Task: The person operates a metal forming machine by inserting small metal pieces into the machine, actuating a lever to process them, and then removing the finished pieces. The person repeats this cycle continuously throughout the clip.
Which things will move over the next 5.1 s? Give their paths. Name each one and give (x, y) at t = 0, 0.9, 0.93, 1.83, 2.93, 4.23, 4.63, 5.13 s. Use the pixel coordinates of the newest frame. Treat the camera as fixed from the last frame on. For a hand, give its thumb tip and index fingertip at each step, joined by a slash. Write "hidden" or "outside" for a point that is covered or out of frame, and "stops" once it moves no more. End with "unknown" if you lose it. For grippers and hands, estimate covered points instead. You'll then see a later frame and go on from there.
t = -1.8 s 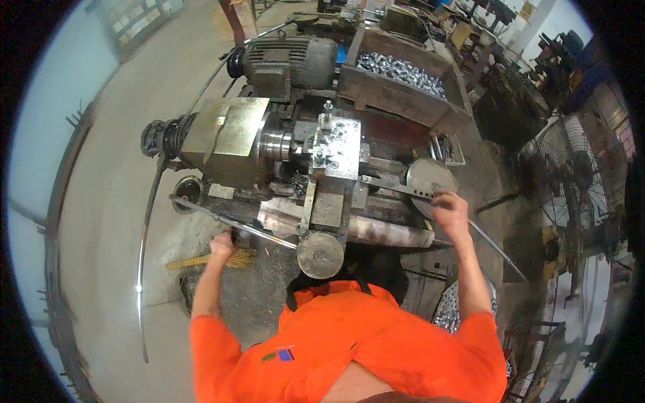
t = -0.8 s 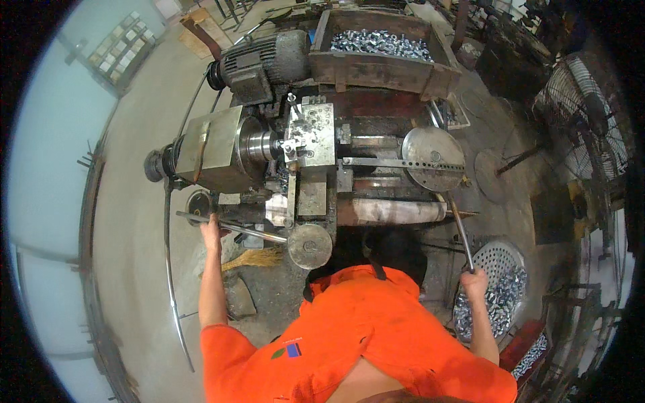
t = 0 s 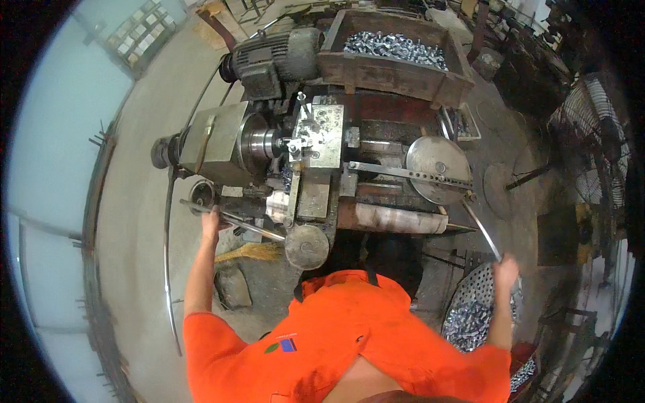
straight steel feed lever: (486, 236) (511, 232) stops
long steel chuck lever: (166, 262) (166, 262) (166, 262) (172, 253) (182, 217) (185, 234) (184, 242) (186, 251)
small shiny metal piece: hidden hidden hidden hidden hidden hidden (376, 149) (292, 133)
left hand: (216, 204)/(220, 211) (258, 230)/(252, 234) (259, 232)/(251, 235) (170, 252)/(169, 258) (186, 237)/(186, 239) (190, 238)/(192, 240) (196, 240)/(194, 240) (202, 272)/(191, 268)
right hand: (494, 263)/(503, 254) (442, 253)/(446, 242) (443, 250)/(446, 240) (284, 157)/(289, 148) (422, 225)/(424, 211) (512, 261)/(509, 260) (385, 173)/(372, 162) (285, 145)/(290, 140)

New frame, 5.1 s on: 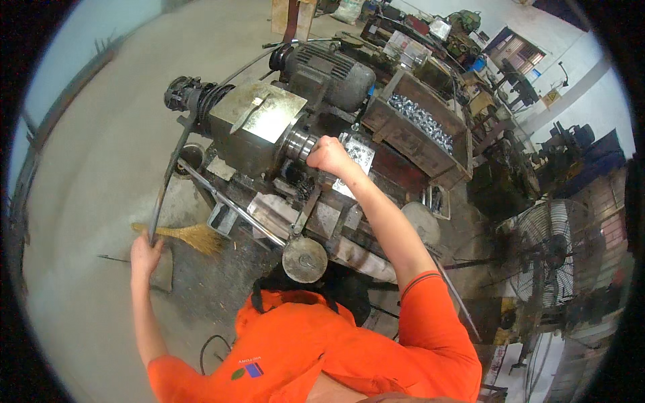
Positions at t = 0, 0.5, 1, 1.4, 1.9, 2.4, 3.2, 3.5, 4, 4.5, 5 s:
straight steel feed lever: (457, 295) (457, 295) (457, 295) (457, 295) (433, 299) (409, 301) (459, 297) stops
long steel chuck lever: (157, 212) (139, 189) (131, 188) (133, 201) (133, 201) (133, 201) (133, 201) (133, 201) (133, 201) (133, 201) (121, 190)
left hand: (161, 242)/(148, 231) (122, 225)/(119, 223) (153, 185)/(147, 178) (204, 218)/(203, 211) (194, 175)/(192, 182) (208, 175)/(205, 184) (199, 178)/(202, 186) (213, 220)/(205, 214) (216, 227)/(207, 220) (152, 195)/(148, 186) (123, 197)/(114, 202)
right hand: (312, 158)/(316, 156) (319, 150)/(322, 154) (366, 180)/(366, 172) (441, 268)/(444, 261) (433, 322)/(437, 321) (395, 334)/(398, 335) (443, 293)/(461, 285) (402, 306)/(416, 295) (404, 291)/(407, 282) (343, 173)/(342, 157) (312, 165)/(314, 161)

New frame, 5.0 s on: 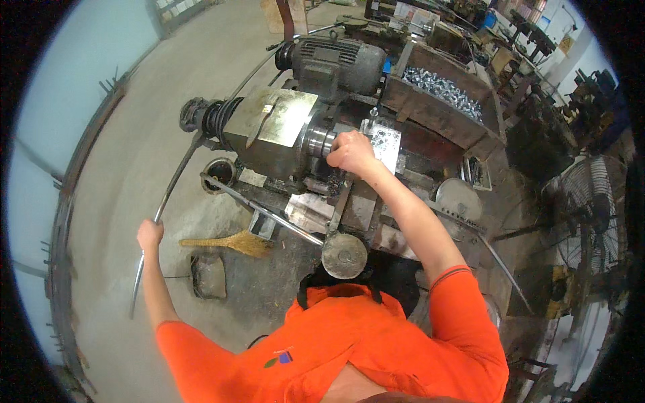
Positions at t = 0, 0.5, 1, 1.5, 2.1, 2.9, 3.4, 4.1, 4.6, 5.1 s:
long steel chuck lever: (159, 215) (196, 223) (223, 195) (223, 195) (223, 195) (223, 195) (194, 237) (156, 211) (168, 226) (168, 226)
small shiny metal piece: hidden hidden hidden hidden hidden (349, 143) (341, 140) (353, 142) (335, 148) (335, 148)
left hand: (162, 220)/(155, 226) (200, 239)/(191, 240) (257, 211)/(251, 199) (297, 198)/(296, 199) (293, 205)/(291, 200) (189, 229)/(186, 220) (205, 254)/(193, 251) (152, 224)/(149, 220) (253, 230)/(247, 222) (226, 196)/(225, 199)
right hand: (338, 158)/(340, 154) (343, 155)/(347, 149) (427, 144)/(431, 117) (467, 319)/(472, 319) (481, 330)/(484, 333) (353, 165)/(354, 157) (340, 153)/(342, 149) (346, 153)/(348, 147) (459, 228)/(459, 219) (495, 291)/(503, 286)

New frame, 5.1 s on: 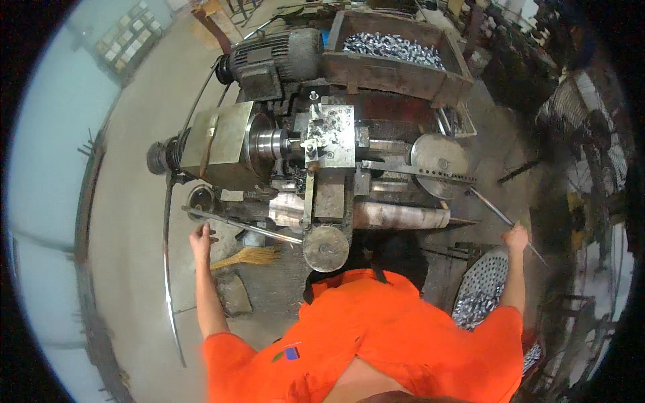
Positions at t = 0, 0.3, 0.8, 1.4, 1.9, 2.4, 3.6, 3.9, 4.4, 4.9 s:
straight steel feed lever: (508, 222) (473, 240) (462, 242) (510, 221) stops
long steel chuck lever: (166, 267) (166, 267) (166, 267) (166, 267) (166, 267) (166, 267) (165, 264) (197, 268) (202, 275) (190, 265)
small shiny metal piece: (294, 144) (294, 144) (294, 144) (294, 144) (294, 144) (294, 144) (311, 135) (307, 135) (343, 83) hidden
left hand: (210, 223)/(211, 226) (214, 209)/(217, 217) (215, 208)/(219, 218) (214, 211)/(223, 218) (256, 237)/(247, 243) (257, 244)/(249, 244) (170, 269)/(170, 282) (207, 279)/(200, 287) (210, 279)/(201, 286) (209, 275)/(198, 267)
right hand: (507, 236)/(515, 228) (475, 273)/(480, 270) (457, 281)/(460, 279) (502, 228)/(514, 214) (446, 254)/(449, 242) (454, 219)/(454, 205) (300, 154)/(299, 147) (297, 151)/(295, 147) (340, 99)/(337, 94) (401, 130)/(394, 111)

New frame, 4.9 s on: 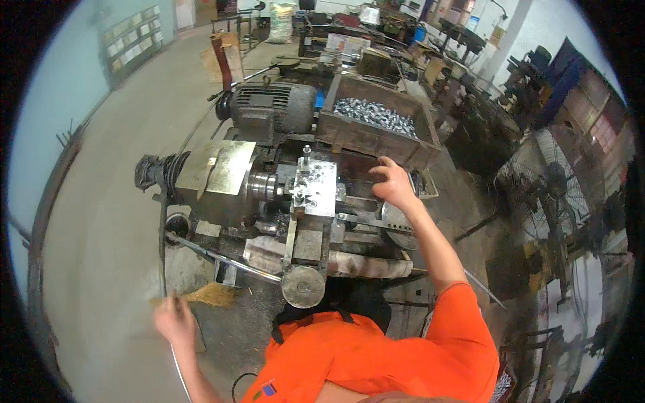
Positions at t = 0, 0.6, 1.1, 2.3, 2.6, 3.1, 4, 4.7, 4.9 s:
straight steel feed lever: (478, 284) (471, 274) stops
left hand: (185, 300)/(173, 291) (260, 247)/(257, 243) (256, 246)/(251, 242) (238, 239)/(231, 234) (239, 240)/(233, 240) (245, 237)/(239, 235) (239, 240)/(234, 239) (406, 269)/(436, 258) (452, 352)/(479, 352)
right hand: (377, 187)/(373, 171) (466, 272)/(469, 263) (456, 285)/(458, 281) (462, 347)/(472, 349) (456, 325)/(466, 326) (450, 356)/(464, 354) (436, 326)/(450, 316) (467, 303)/(470, 304) (467, 302)/(469, 298)

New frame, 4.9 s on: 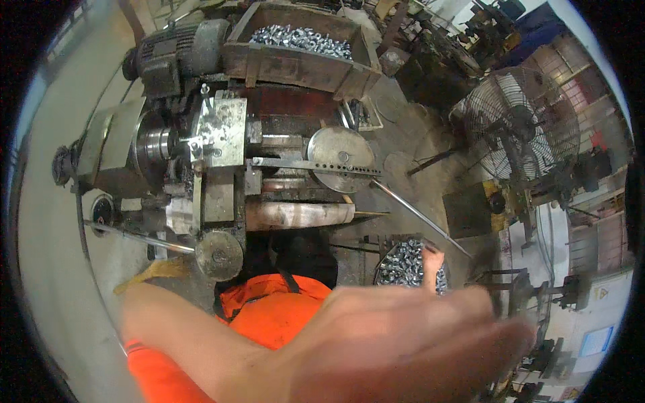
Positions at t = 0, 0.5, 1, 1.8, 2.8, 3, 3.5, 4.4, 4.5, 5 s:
straight steel feed lever: (425, 217) (425, 217) (425, 217) (425, 217) (425, 217) (425, 217) (418, 219) (370, 235) (375, 233) (422, 202)
long steel chuck lever: (89, 267) (89, 267) (89, 267) (103, 294) (81, 291) stops
small shiny metal piece: (429, 247) (349, 208) (241, 213) (183, 135) (182, 144) stops
left hand: outside/(419, 398) (295, 205)/(311, 210) (237, 208)/(243, 218) (116, 313)/(106, 311) (118, 264)/(114, 261) (162, 257)/(154, 251) (134, 250)/(131, 241) outside outside (153, 271)/(149, 262)
right hand: (425, 248)/(427, 243) (356, 237)/(344, 214) (265, 244)/(242, 227) (188, 146)/(191, 140) (258, 156)/(254, 145) (335, 176)/(333, 167) (419, 225)/(425, 224) (373, 274)/(377, 266) (381, 270)/(385, 261) (414, 205)/(425, 190)

